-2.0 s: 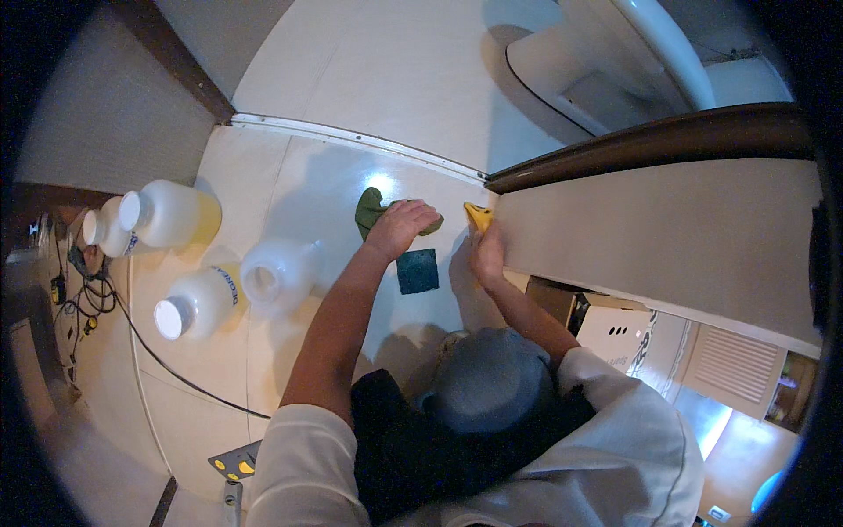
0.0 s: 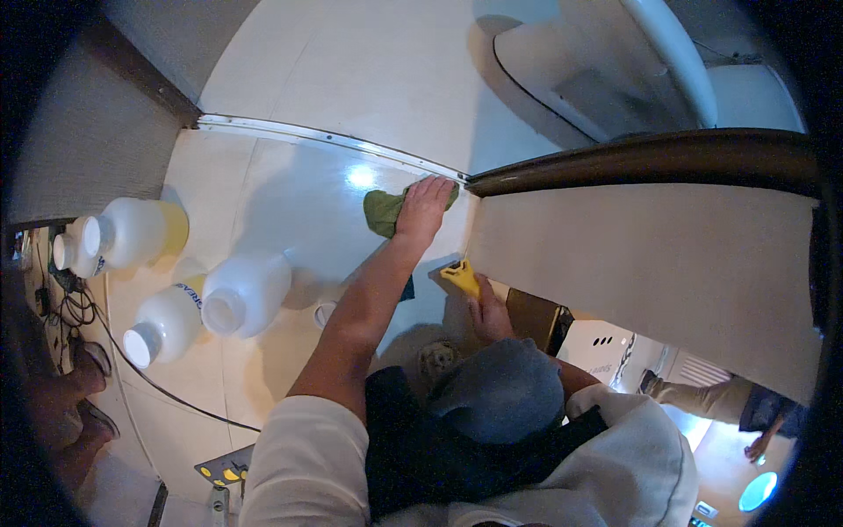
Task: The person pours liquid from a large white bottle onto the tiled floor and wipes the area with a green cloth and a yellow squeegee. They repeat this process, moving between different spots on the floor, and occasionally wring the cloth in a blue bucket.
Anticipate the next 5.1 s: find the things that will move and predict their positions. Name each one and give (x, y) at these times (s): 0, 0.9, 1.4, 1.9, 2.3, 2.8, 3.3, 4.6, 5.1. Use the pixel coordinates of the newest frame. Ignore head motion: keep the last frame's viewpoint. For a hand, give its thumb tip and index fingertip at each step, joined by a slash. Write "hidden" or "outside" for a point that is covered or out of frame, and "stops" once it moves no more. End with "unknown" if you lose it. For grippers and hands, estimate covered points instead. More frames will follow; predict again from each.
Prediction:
green cloth: (394, 208) (399, 235) (387, 202) (352, 216) (351, 217) (399, 206) (438, 263) (372, 196) (424, 226)
yellow hand scraper: (462, 278) (469, 303) (461, 285) (447, 271) (445, 266) (478, 266) (486, 264) (457, 257) (486, 244)
left hand: (439, 201)/(448, 181) (442, 264)/(451, 256) (389, 209)/(397, 191) (356, 241)/(355, 195) (350, 241)/(355, 197) (407, 227)/(408, 202) (440, 287)/(453, 274) (367, 216)/(371, 189) (442, 239)/(450, 219)
right hand: (470, 297)/(476, 272) (478, 323)/(479, 297) (471, 305)/(475, 278) (457, 288)/(449, 265) (454, 283)/(448, 262) (486, 289)/(486, 265) (499, 291)/(500, 265) (469, 280)/(460, 257) (496, 272)/(497, 247)

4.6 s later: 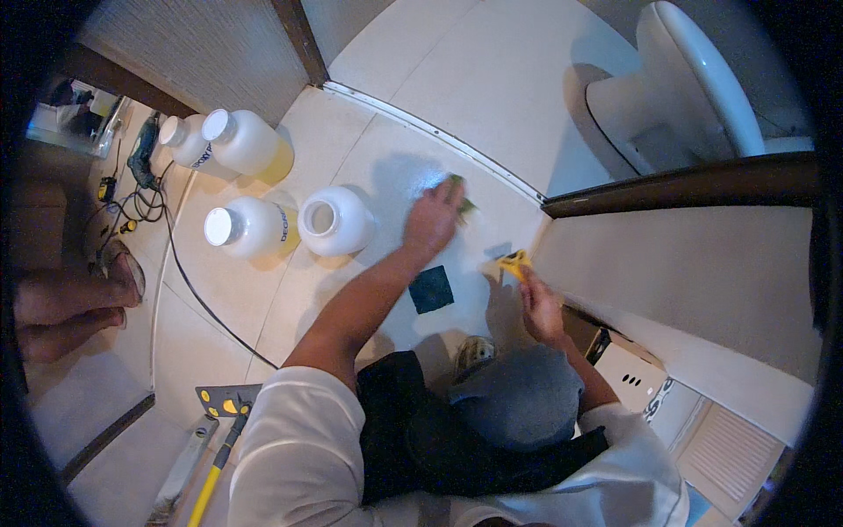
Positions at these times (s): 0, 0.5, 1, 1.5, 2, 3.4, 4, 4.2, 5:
green cloth: (454, 196) (492, 237) (412, 188) (415, 223) (415, 223) (415, 223) (415, 223) (409, 228) (321, 171)
yellow hand scraper: (516, 266) (544, 256) (517, 229) (499, 199) (458, 168) (400, 147) (408, 137) (457, 125) (501, 131)
large uncapped white bottle: (335, 220) (335, 220) (335, 220) (335, 220) (335, 220) (226, 318) stops
left hand: (447, 211)/(456, 189) (505, 251)/(517, 236) (424, 195)/(425, 167) (394, 252)/(411, 205) (339, 242)/(307, 168) (218, 343)/(171, 303) (313, 310)/(309, 265) (405, 263)/(404, 224) (343, 178)/(311, 166)
right hand: (522, 289)/(519, 267) (548, 285)/(554, 264) (515, 251)/(522, 227) (500, 203)/(510, 193) (466, 177)/(471, 165) (406, 147)/(405, 139) (415, 141)/(414, 130) (456, 141)/(463, 120) (502, 151)/(516, 136)

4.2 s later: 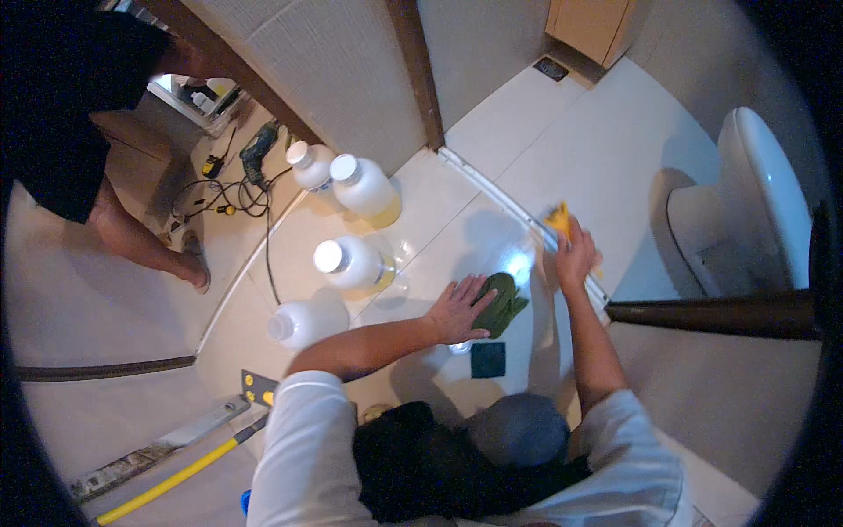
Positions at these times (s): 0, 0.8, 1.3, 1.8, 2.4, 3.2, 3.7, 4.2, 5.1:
green cloth: (498, 303) (436, 228) (441, 236) (435, 280) (423, 282) stops
yellow hand scraper: (561, 221) (596, 236) (527, 213) (515, 263) stops
white bottle cap: (458, 347) (458, 347) (458, 347) (458, 347) (492, 216) (468, 210) (528, 198) (530, 208) (485, 192)
left hand: (485, 331)/(494, 297) (453, 239)/(427, 220) (454, 252)/(437, 230) (443, 296)/(426, 272) (391, 348)/(375, 302) (363, 349)/(356, 302) (392, 396)/(386, 357) (381, 403)/(383, 370) (357, 373)/(356, 334)
right hand: (557, 234)/(567, 216) (593, 252)/(609, 241) (537, 231)/(543, 214) (487, 346)/(465, 323) (502, 229)/(499, 203) (486, 218)/(473, 200) (527, 213)/(537, 185) (540, 222)/(544, 194) (505, 198)/(495, 186)

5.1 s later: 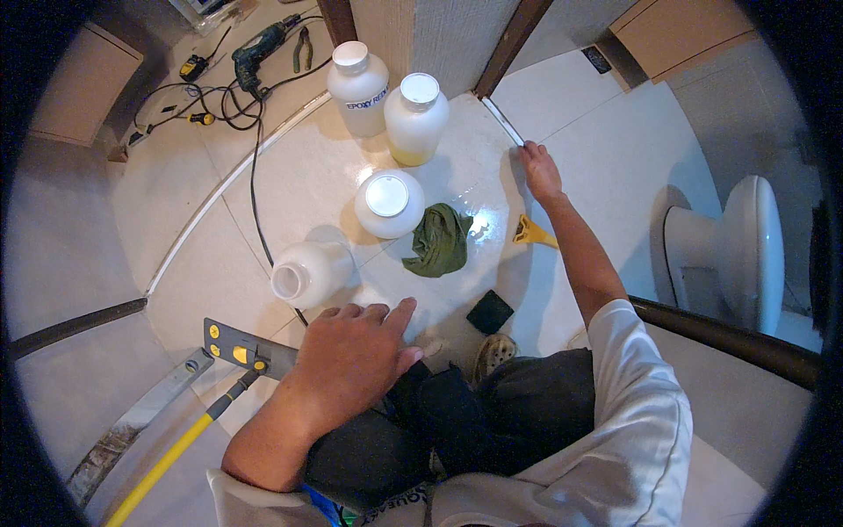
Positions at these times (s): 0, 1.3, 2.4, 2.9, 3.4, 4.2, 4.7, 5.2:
white bottle cap: (519, 154) (431, 286) (424, 272) (420, 274) (418, 275) (434, 249) (469, 192) (481, 172)
large uncapped white bottle: (312, 273) (344, 260) (317, 289) (314, 287) (310, 290) (364, 264) (311, 188) (317, 180)
left hand: (411, 356)/(405, 304) (350, 278)/(334, 243) (379, 291)/(376, 262) (375, 290)/(373, 263) (378, 282)/(374, 263) (361, 268)/(344, 231) (314, 191)/(279, 163) (427, 113)/(411, 58)
right hand: (529, 165)/(521, 149) (430, 300)/(419, 270) (422, 282)/(413, 250) (421, 287)/(409, 255) (418, 287)/(406, 254) (429, 268)/(424, 228) (462, 211)/(467, 177) (472, 192)/(480, 159)

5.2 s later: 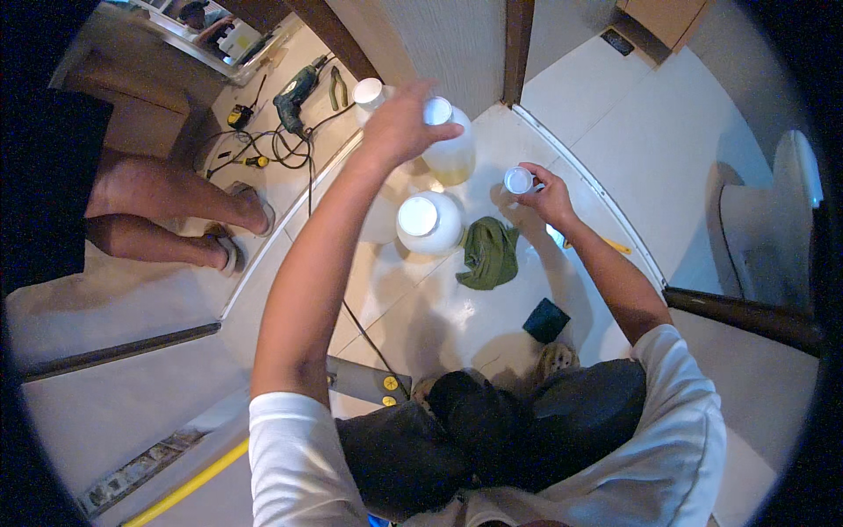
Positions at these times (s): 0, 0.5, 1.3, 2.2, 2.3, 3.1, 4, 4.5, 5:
dark green scouring pad: (545, 321) (545, 321) (545, 321) (545, 321) (545, 321) (540, 324) (496, 109) (484, 133) (461, 154)
white bottle cap: (519, 180) (520, 147) (493, 128) (534, 159) (534, 166) (517, 210) stops
capped white bottle of yellow liquid: (448, 144) (415, 161) (404, 169) stops
left hand: (448, 133)/(423, 84) (410, 166)/(403, 137) (405, 168)/(390, 144) (406, 169)/(392, 144) (408, 169)/(393, 144) (400, 163)/(386, 138) (399, 167)/(385, 146) (396, 171)/(380, 150) (400, 166)/(385, 144)
right hand: (516, 201)/(519, 167) (516, 164)/(521, 136) (490, 143)/(494, 119) (532, 177)/(532, 149) (534, 184)/(532, 156) (541, 317)/(538, 304) (508, 116)/(505, 112) (498, 142)/(485, 134) (475, 159)/(461, 154)

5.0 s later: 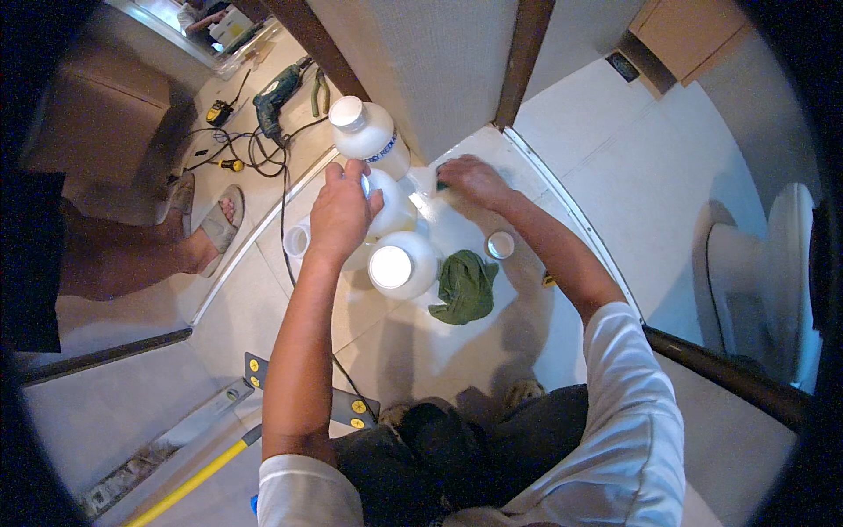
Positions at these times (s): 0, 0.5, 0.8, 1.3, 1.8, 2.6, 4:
dark green scouring pad: (444, 180) (483, 142) (513, 196) (509, 170) (504, 149) (512, 194) (455, 157)
right hand: (458, 184)/(445, 177) (493, 152)/(480, 140) (529, 205)/(512, 196) (520, 179)/(507, 168) (513, 157)/(506, 148) (524, 204)/(513, 191) (459, 172)/(458, 161)

